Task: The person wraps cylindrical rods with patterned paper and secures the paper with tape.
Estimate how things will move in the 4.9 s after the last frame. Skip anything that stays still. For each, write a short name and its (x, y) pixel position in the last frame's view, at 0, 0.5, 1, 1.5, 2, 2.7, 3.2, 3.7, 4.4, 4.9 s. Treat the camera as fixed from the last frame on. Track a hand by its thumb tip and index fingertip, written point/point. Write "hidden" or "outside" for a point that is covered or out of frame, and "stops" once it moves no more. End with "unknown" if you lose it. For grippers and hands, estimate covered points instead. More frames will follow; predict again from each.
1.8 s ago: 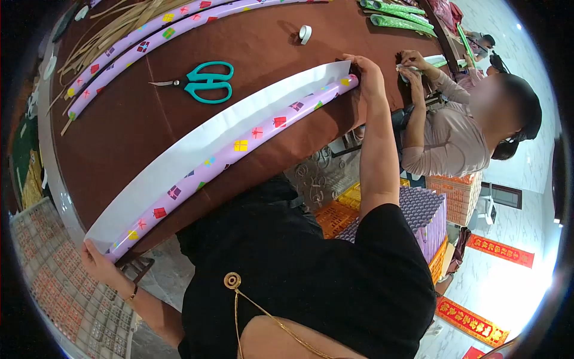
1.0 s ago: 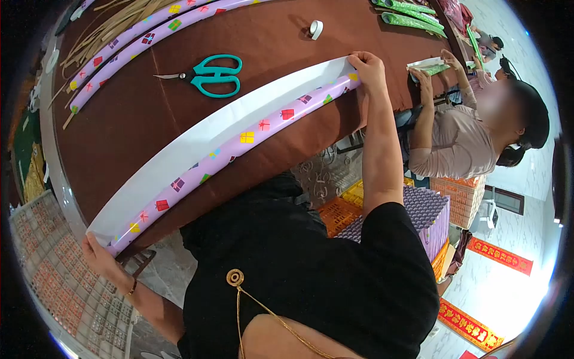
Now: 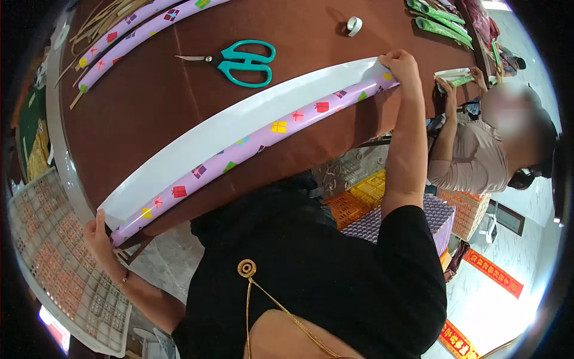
purple patterned wrapping paper sheet: (251, 134) (248, 133) (264, 121) (278, 115) (278, 113) (217, 137) (217, 154) (232, 152) (236, 148) (220, 159)
teal-handled scissors: (231, 62) (231, 62) (231, 62) (231, 62) (231, 62) (231, 62) (231, 62) (290, 14) (294, 6) (294, 6)
left hand: (97, 210)/(101, 221) (91, 214)/(95, 233) (267, 150)/(274, 124) (265, 149)/(273, 124) (263, 149)/(271, 125) (263, 151)/(268, 132) (225, 179)/(212, 158) (230, 181)/(216, 158) (203, 191)/(190, 180) (205, 195)/(192, 186)
right hand: (379, 56)/(387, 60) (377, 53)/(382, 55) (374, 58)/(386, 57) (383, 54)/(393, 59) (380, 59)/(389, 59) (279, 58)/(276, 38) (249, 77)/(242, 49) (302, 29)/(299, 4) outside unknown

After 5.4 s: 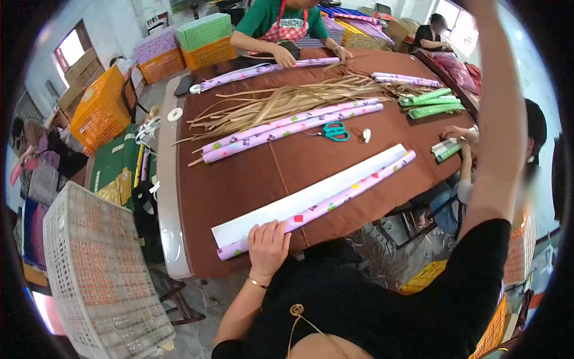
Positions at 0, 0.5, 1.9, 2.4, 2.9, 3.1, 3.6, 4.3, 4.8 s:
purple patterned wrapping paper sheet: (318, 201) (328, 202) (297, 208) (289, 213) (280, 224) (279, 225) (279, 225) (279, 224) (294, 212)
long tan paper strip: hidden hidden (281, 202) (281, 209) (273, 225) (235, 225) (238, 222) (239, 220) (277, 201)
left hand: (288, 235)/(283, 223) (289, 233)/(283, 218) (250, 203)/(246, 199) (236, 241)/(223, 234) (233, 240)/(222, 236) stops

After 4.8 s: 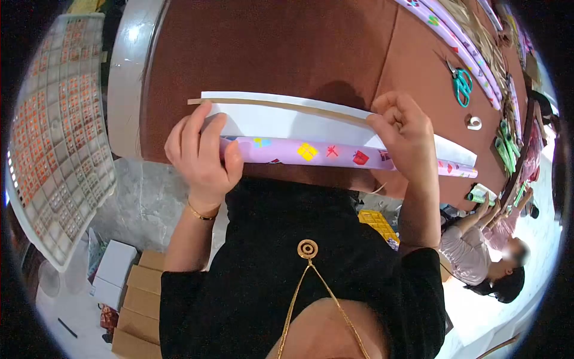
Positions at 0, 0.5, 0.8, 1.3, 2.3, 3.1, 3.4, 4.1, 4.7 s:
purple patterned wrapping paper sheet: (366, 149) (366, 147) (367, 147) (402, 156) (408, 161) (352, 154) (350, 156) (368, 149) (370, 151)
long tan paper strip: (361, 121) (360, 117) (358, 115) (300, 107) (287, 106) (346, 116) (352, 120) (379, 125) (392, 131)
left hand: (234, 139)/(220, 117) (233, 139)/(220, 117) (232, 139)/(219, 116) (233, 139)/(220, 117) (234, 138)/(220, 117) (295, 117)/(302, 91) (311, 111)/(317, 86) (361, 155)/(374, 138) (358, 153)/(376, 135)
right hand: (371, 118)/(376, 108) (368, 115)/(375, 100) (366, 114)/(373, 100) (323, 133)/(318, 105) (306, 150)/(302, 108) (354, 121)/(357, 99) (356, 124)/(359, 105) (396, 134)/(399, 129) (428, 147)/(429, 151)

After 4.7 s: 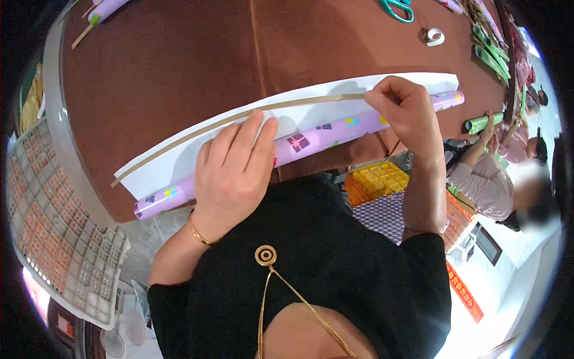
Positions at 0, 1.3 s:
left hand: (265, 149)/(270, 123) (275, 161)/(274, 130)
right hand: (368, 95)/(373, 100) (359, 82)/(369, 80)

